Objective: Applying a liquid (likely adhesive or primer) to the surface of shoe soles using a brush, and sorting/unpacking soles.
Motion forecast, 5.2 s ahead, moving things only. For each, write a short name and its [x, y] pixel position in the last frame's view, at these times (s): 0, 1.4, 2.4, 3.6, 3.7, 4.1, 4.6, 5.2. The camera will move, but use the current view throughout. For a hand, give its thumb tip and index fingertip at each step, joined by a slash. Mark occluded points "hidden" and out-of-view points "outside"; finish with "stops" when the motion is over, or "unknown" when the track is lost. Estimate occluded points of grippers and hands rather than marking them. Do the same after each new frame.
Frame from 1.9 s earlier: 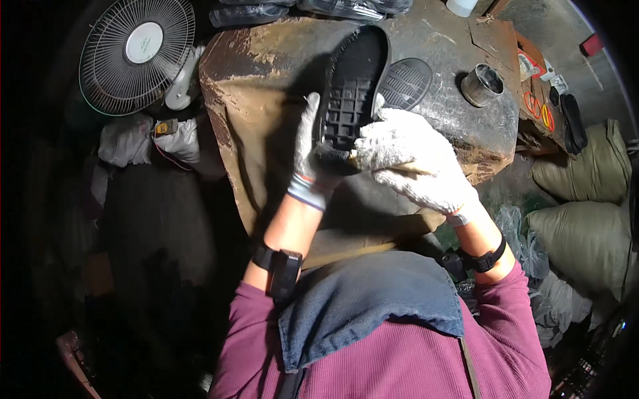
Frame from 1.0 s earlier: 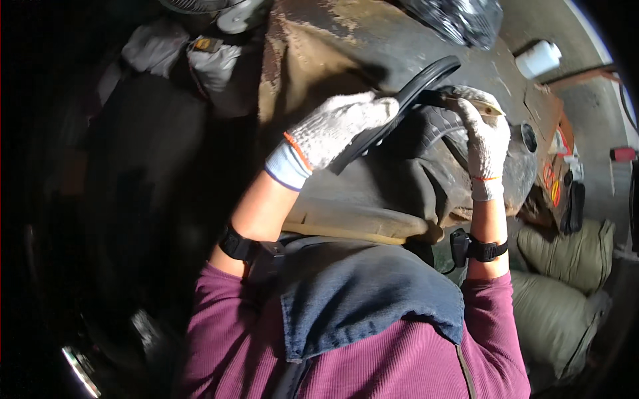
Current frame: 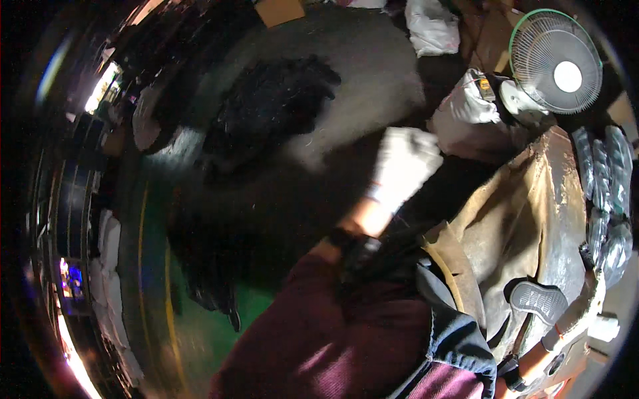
black shoe sole: [539, 300] [578, 284] [570, 289] [547, 305] [548, 302] [543, 294] [553, 286] [581, 260]
wooden-handled brush: [589, 261] [555, 374] [546, 313] [567, 317] [570, 315] [559, 301] [557, 295] [540, 305]
left hand: [422, 160]/[421, 153] [575, 256]/[570, 287] [564, 270]/[562, 291] [553, 271]/[541, 308] [552, 269]/[541, 307] [546, 263]/[538, 299] [547, 261]/[546, 290] [569, 234]/[566, 258]
right hand: [596, 291]/[598, 272] [548, 382]/[551, 380] [548, 316]/[552, 310] [565, 311]/[572, 305] [566, 312]/[573, 308] [555, 306]/[560, 302] [551, 298]/[557, 293] [532, 310]/[539, 303]

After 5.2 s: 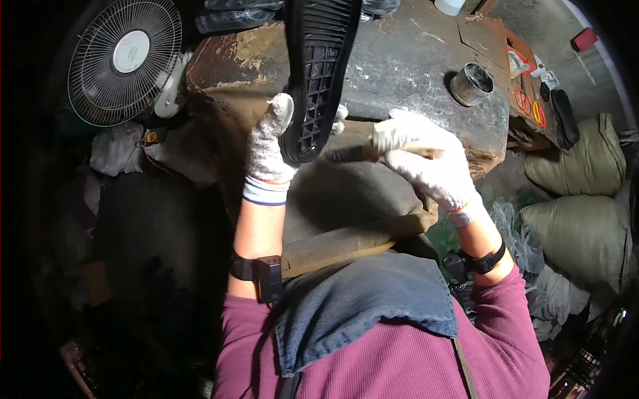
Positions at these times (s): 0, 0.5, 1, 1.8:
black shoe sole: [319, 70] [364, 109] [198, 345] hidden
wooden-handled brush: [379, 153] [350, 90] [320, 35] [474, 61]
left hand: [274, 96]/[327, 84] [355, 145]/[354, 129] [215, 367]/[205, 337] [182, 193]/[199, 171]
right hand: [383, 168]/[375, 154] [415, 91]/[410, 79] [341, 34]/[324, 31] [493, 69]/[497, 53]

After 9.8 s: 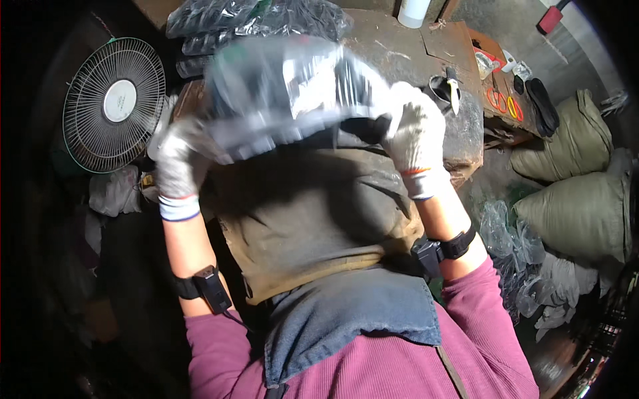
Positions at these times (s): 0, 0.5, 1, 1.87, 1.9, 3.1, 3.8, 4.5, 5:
clear plastic bag: [292, 98] [298, 126] [296, 43] [552, 192] [539, 185] [523, 196] stops
stack of black shoe soles: [255, 105] [282, 158] [282, 158] [285, 160] [276, 168] hidden hidden hidden hidden
stack of black shoe soles: [334, 90] [348, 140] [348, 140] [348, 140] [348, 140] [348, 135] [371, 112] [375, 126] [351, 119]
left hand: [193, 138]/[203, 114] [233, 127]/[241, 123] outside [243, 144]/[241, 137] [242, 144]/[241, 138] [297, 152]/[312, 150] [299, 120]/[298, 114] [296, 115]/[290, 111] [301, 107]/[289, 112]
right hand: [381, 107]/[387, 90] [369, 78]/[357, 74] outside [547, 192]/[548, 184] [530, 185]/[530, 174] [349, 147]/[380, 100] [357, 122]/[389, 83] [373, 116]/[403, 92] [348, 112]/[373, 93]

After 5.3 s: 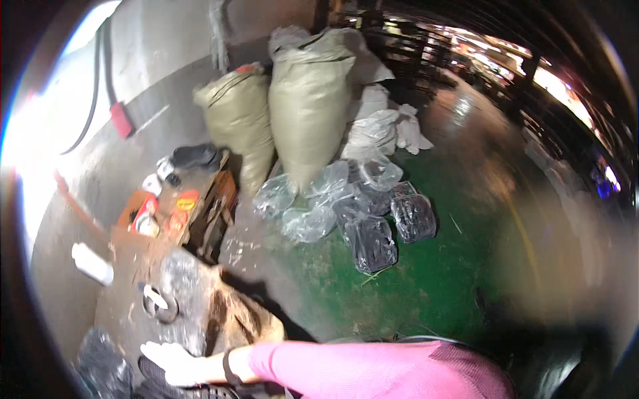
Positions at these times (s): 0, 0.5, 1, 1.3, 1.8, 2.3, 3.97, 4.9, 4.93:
wooden-handled brush: [154, 296] [154, 296] [157, 297] [156, 296] [157, 285] [159, 282] outside [138, 366] [138, 368]
left hand: outside outside outside/[168, 397] outside outside outside outside outside/[183, 395] outside/[184, 396]
right hand: [171, 369]/[145, 343] [164, 286]/[149, 281] [155, 291]/[153, 292] [163, 297]/[161, 292] [158, 292]/[155, 286] [157, 276]/[157, 275] outside [142, 372]/[134, 370] [143, 372]/[135, 370]

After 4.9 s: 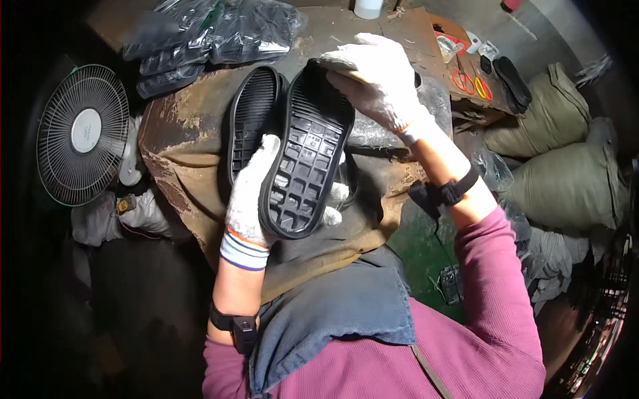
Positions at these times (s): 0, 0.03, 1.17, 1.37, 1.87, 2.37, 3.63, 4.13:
wooden-handled brush: [344, 70] [340, 69] [301, 148] [284, 181] [283, 176] [317, 75] [339, 25] [419, 75]
black shoe sole: [308, 150] [306, 150] [286, 130] [267, 119] [249, 113] [272, 145] hidden hidden
black shoe sole: [253, 120] [253, 120] [253, 120] [253, 120] [253, 120] [253, 120] [253, 120] [238, 123]
left hand: [267, 139]/[325, 140] [265, 140]/[323, 140] [250, 140]/[290, 119] [233, 131]/[284, 108] [194, 147]/[217, 126] [275, 178]/[274, 156] [193, 218]/[190, 205] [217, 140]/[209, 131]
right hand: [331, 75]/[327, 62] [332, 77]/[329, 63] [311, 167]/[300, 151] [304, 194]/[285, 176] [279, 184]/[274, 168] [305, 84]/[301, 72] [374, 40]/[371, 17] [417, 76]/[418, 73]

